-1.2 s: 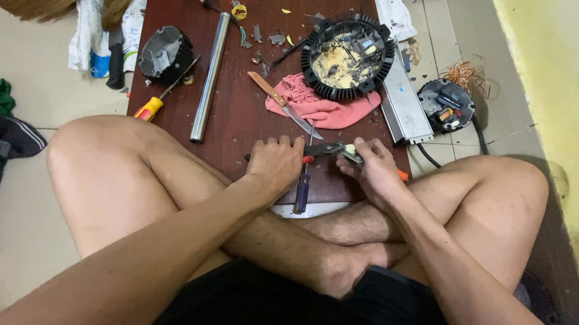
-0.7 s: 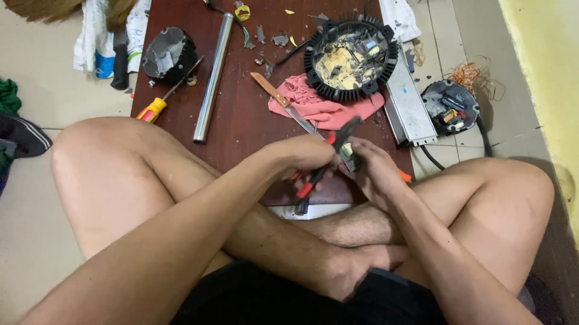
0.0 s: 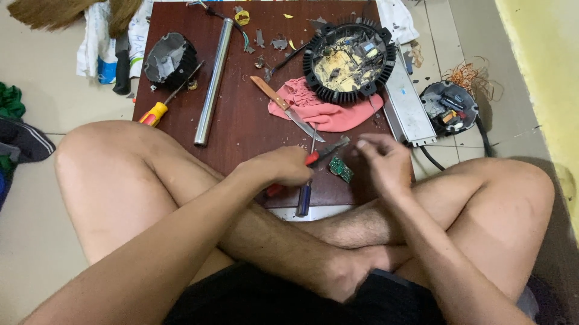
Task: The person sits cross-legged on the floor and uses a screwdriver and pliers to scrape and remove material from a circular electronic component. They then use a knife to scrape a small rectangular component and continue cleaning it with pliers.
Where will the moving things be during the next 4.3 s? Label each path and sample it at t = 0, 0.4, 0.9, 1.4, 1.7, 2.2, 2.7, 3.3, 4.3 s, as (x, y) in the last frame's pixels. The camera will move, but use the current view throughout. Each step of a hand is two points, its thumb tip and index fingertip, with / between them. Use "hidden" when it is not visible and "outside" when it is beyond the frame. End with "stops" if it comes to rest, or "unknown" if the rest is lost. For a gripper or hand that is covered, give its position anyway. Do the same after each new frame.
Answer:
red and black pliers: (307, 162) (283, 150) (280, 153) (271, 161) stops
small green circuit board: (340, 168) (340, 168) (343, 157) (336, 151) (337, 150) (333, 150) (338, 149) (336, 154) (328, 158)
blue and orange screwdriver: (395, 175) (395, 175) (395, 175) (395, 175) (395, 175) (395, 175) (395, 175) (385, 158) (345, 140)
left hand: (305, 181)/(297, 178) (277, 160)/(272, 152) (280, 164)/(267, 150) (312, 152)/(304, 148) (325, 159)/(324, 157) (331, 161)/(332, 160) (330, 158)/(332, 159) (326, 160)/(323, 154) (289, 166)/(284, 154)
right hand: (357, 145)/(359, 139) (412, 105)/(417, 94) (342, 156)/(345, 144) (346, 158)/(346, 138) (341, 158)/(343, 140) (331, 149)/(327, 160) (337, 149)/(337, 161) (393, 169)/(399, 167) (349, 144)/(365, 142)

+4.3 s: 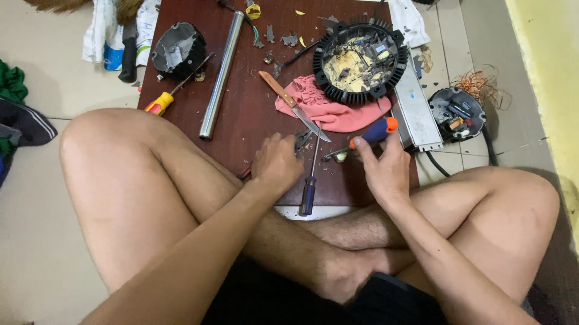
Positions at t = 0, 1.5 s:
small green circuit board: (337, 155) (349, 150)
blue and orange screwdriver: (371, 135) (409, 125)
left hand: (297, 161)/(292, 149) (330, 155)/(334, 150)

